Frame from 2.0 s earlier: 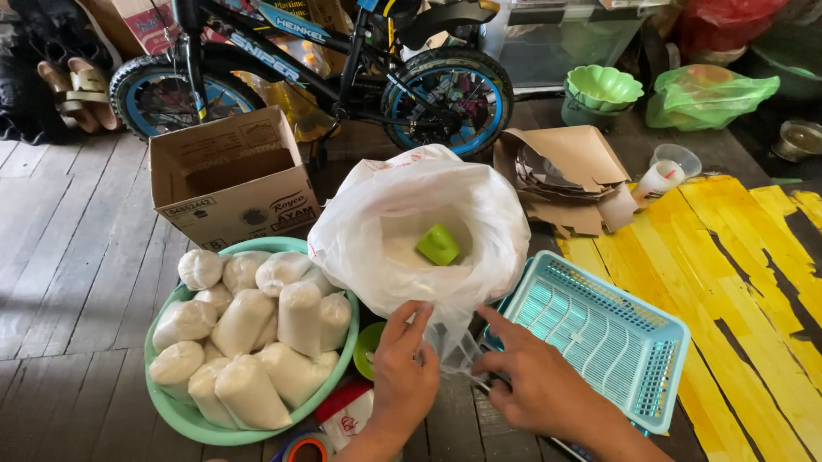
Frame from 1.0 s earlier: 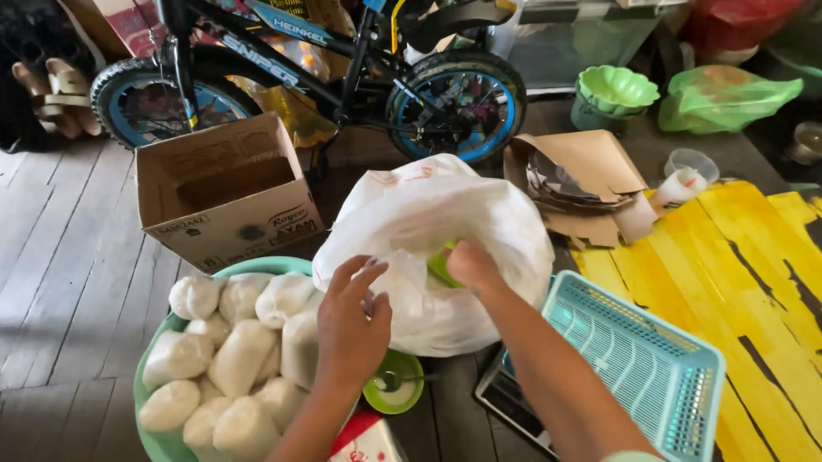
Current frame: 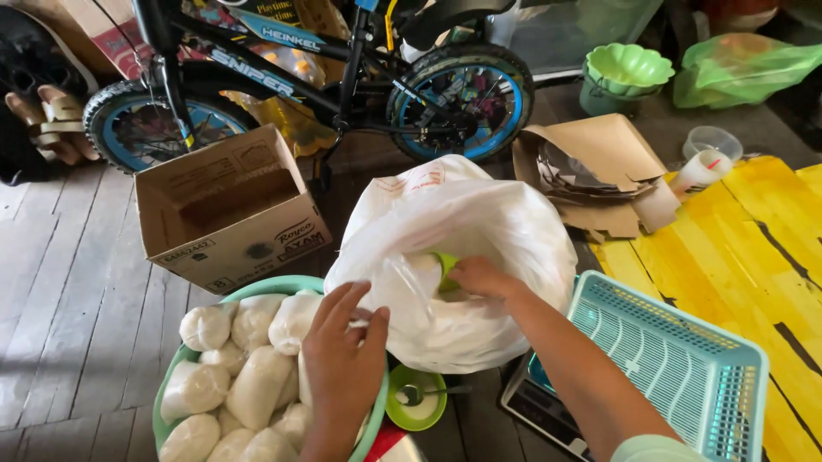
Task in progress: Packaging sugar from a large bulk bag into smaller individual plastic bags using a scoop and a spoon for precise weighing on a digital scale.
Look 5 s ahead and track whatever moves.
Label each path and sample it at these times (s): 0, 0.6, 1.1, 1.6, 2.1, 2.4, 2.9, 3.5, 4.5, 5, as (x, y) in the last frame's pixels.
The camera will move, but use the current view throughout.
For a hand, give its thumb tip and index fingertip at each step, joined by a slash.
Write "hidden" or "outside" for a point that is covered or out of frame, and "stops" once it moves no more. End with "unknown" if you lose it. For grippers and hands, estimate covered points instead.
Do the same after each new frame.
green plastic scoop cup with handle: (444, 269) (506, 263) (540, 238) (533, 227) (512, 216) (506, 228) (500, 227) (496, 221) (476, 209) (491, 263)
small clear plastic bag: (361, 323) (456, 281) (478, 271) (494, 264) (484, 259) (483, 264) (483, 264) (485, 264) (474, 258) (437, 236)
left hand: (383, 310)/(375, 288) (437, 280)/(437, 261) (456, 270)/(454, 255) (461, 256)/(471, 237) (463, 258)/(463, 228) (455, 259)/(462, 230) (455, 260)/(465, 231) (457, 256)/(467, 227) (453, 251)/(459, 219) (428, 246)/(422, 205)
right hand: (451, 271)/(468, 283) (533, 257)/(534, 282) (571, 241)/(576, 265) (568, 220)/(577, 252) (549, 210)/(558, 239) (531, 226)/(545, 251) (523, 231)/(552, 255) (502, 232)/(528, 248) (484, 246)/(503, 247) (496, 265)/(513, 268)

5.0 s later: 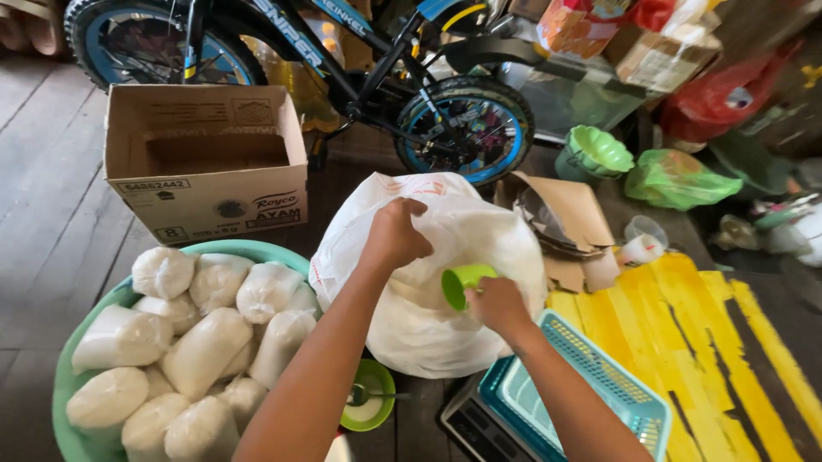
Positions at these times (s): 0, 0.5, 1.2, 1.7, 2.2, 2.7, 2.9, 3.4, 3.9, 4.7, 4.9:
green plastic scoop cup with handle: (466, 285) (466, 282) (466, 278) (506, 253) (494, 246) (496, 240) (496, 239) (492, 233) (491, 230) (453, 285) (445, 291)
small clear plastic bag: (430, 246) (424, 246) (429, 248) (446, 276) (453, 282) (453, 284) (453, 284) (451, 284) (450, 282) (434, 264) (434, 266)
left hand: (420, 254)/(423, 213) (412, 250)/(410, 210) (416, 245)/(415, 200) (418, 272)/(437, 247) (429, 265)/(450, 246) (428, 265)/(444, 243) (429, 264)/(444, 243) (428, 262)/(441, 240) (428, 263)/(440, 240) (409, 254)/(420, 230) (415, 256)/(428, 230)
right hand: (468, 289)/(481, 295) (430, 294)/(436, 296) (488, 288)/(481, 292) (532, 261)/(534, 284) (511, 258)/(515, 278) (507, 253)/(525, 274) (505, 253)/(523, 273) (494, 258)/(508, 272) (490, 258)/(501, 268) (472, 273)/(482, 285) (454, 232)/(468, 246)

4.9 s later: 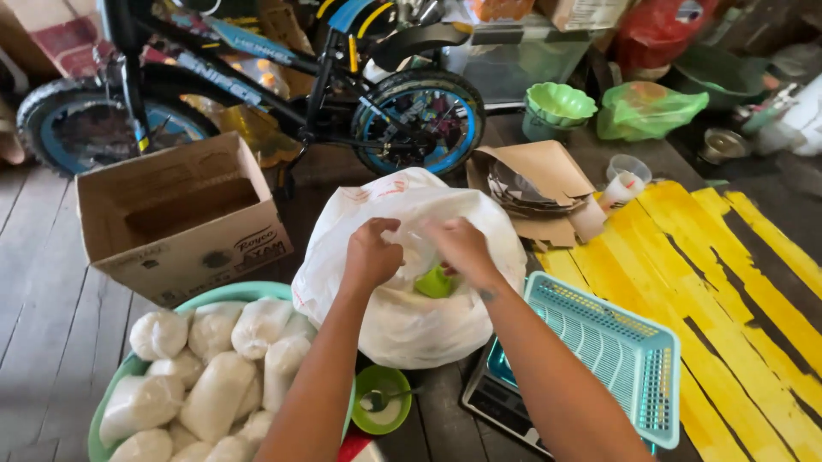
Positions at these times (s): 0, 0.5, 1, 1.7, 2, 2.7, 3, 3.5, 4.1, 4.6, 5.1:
small clear plastic bag: (412, 259) (433, 242) (451, 233) (437, 243) (445, 229) (634, 317) (632, 333) (645, 348) (639, 339) (637, 339) (639, 345)
left hand: (391, 254)/(398, 226) (391, 232)/(407, 220) (422, 191)/(438, 182) (370, 258)/(365, 262) (464, 304)/(459, 293) (365, 370)/(357, 352) (353, 377)/(348, 360) (351, 338)/(347, 324) unknown
right hand: (419, 223)/(441, 232) (462, 227)/(462, 220) (468, 272)/(466, 209) (421, 205)/(444, 214) (451, 178)/(463, 193) (639, 296)/(644, 300) (651, 314)/(653, 317) (660, 329)/(653, 330) (663, 315)/(665, 318) stops

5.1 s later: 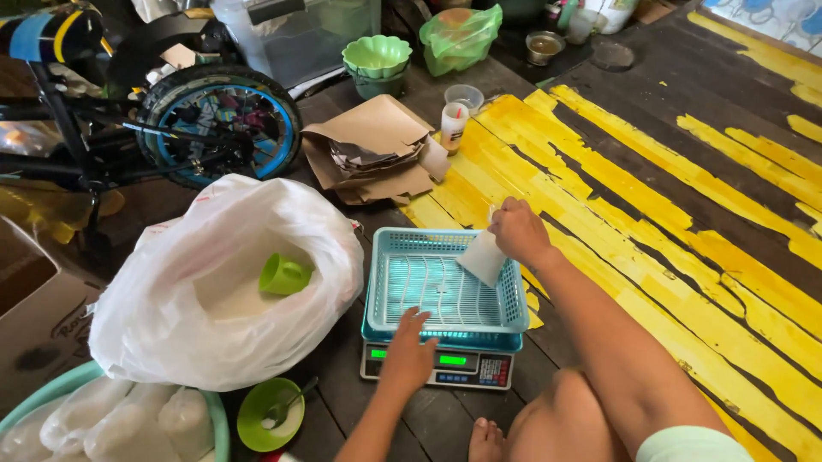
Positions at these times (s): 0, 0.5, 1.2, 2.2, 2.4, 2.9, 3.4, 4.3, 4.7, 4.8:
small clear plastic bag: (484, 255) (490, 255) (495, 256) (497, 257) (496, 259) (496, 259) (507, 249) (500, 252) stops
small green bowl: (271, 415) (271, 415) (271, 415) (271, 415) (271, 415) (271, 415) (271, 415) (290, 430) (166, 386) (144, 363)
metal spoon: (288, 404) (288, 404) (288, 404) (288, 404) (288, 404) (288, 404) (288, 404) (318, 418) (215, 387) (195, 361)
left hand: (433, 342)/(428, 316) (437, 332)/(439, 323) (438, 333)/(436, 319) (434, 335)/(427, 319) (415, 341)/(410, 327) (325, 380)/(319, 368) (290, 438)/(299, 456) (274, 446)/(272, 449) (141, 400)/(180, 371) (117, 380)/(156, 351)
right hand: (493, 225)/(496, 222) (507, 226)/(504, 226) (507, 218)/(511, 219) (526, 229)/(525, 235) (510, 226)/(516, 222) (509, 217)/(511, 216) (526, 203)/(536, 188) (291, 263)/(301, 266) (289, 265)/(304, 280) (284, 266)/(301, 275)

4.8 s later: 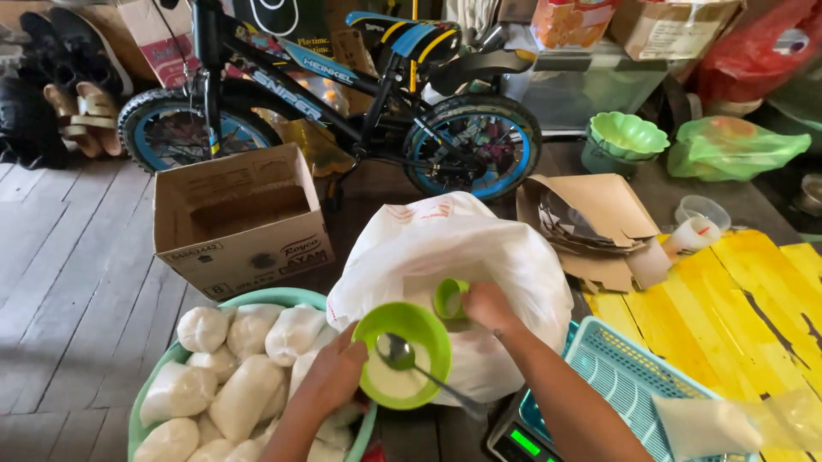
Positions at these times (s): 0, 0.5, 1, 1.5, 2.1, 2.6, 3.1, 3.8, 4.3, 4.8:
green plastic scoop cup with handle: (451, 299) (442, 289) (466, 289) (492, 264) (470, 267) (485, 236) (460, 262) hidden hidden (467, 309)
small green bowl: (402, 355) (367, 312) (401, 320) (432, 320) (443, 321) (506, 285) (443, 316) (426, 309) (444, 324) (513, 374)
metal spoon: (420, 370) (388, 322) (415, 334) (450, 335) (480, 343) (479, 338) (479, 335) (469, 333) (492, 351) (573, 399)
left hand: (361, 348)/(380, 332) (321, 295)/(322, 291) (348, 292)/(366, 297) (377, 287)/(390, 300) (381, 298)/(399, 298) (450, 281)/(464, 271) (388, 293)/(404, 294) (370, 288)/(385, 284) (393, 305)/(405, 298) (475, 366)/(486, 351)
right hand: (464, 295)/(474, 311) (447, 315)/(455, 323) (490, 299)/(493, 315) (525, 276)/(532, 293) (487, 311)/(494, 308) (531, 281)/(545, 281) (486, 316)/(496, 319) (480, 306)/(482, 317) (540, 405)/(545, 352) (588, 407)/(586, 374)

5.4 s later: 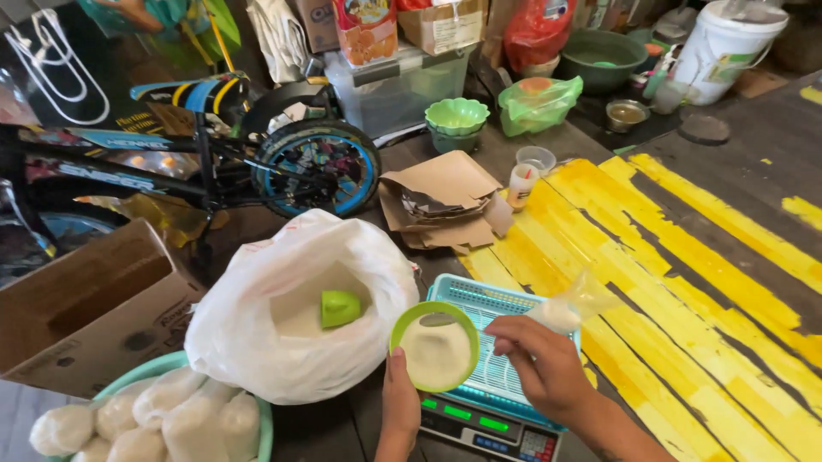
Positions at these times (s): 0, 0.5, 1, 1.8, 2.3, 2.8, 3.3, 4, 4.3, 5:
small green bowl: (434, 346) (509, 313) (517, 305) (536, 297) (555, 298) (556, 296) (555, 293) (552, 291) (541, 291) (525, 294)
metal spoon: (460, 325) (541, 287) (557, 283) (582, 293) (589, 285) (581, 292) (595, 283) (598, 285) (593, 284) (544, 290)
left hand: (398, 350)/(411, 336) (477, 314)/(479, 300) (484, 298)/(479, 294) (504, 290)/(496, 288) (529, 289)/(519, 290) (528, 287)/(520, 289) (528, 283)/(519, 286) (524, 283)/(515, 286) (514, 281)/(507, 285) (493, 287)/(492, 284)
right hand: (505, 342)/(488, 331) (595, 294)/(583, 285) (616, 293)/(602, 281) (621, 286)/(612, 279) (642, 281)/(634, 275) (623, 282)/(614, 278) (650, 280)/(643, 276) (652, 280)/(643, 276) (646, 278)/(638, 275) (601, 281)/(585, 282)

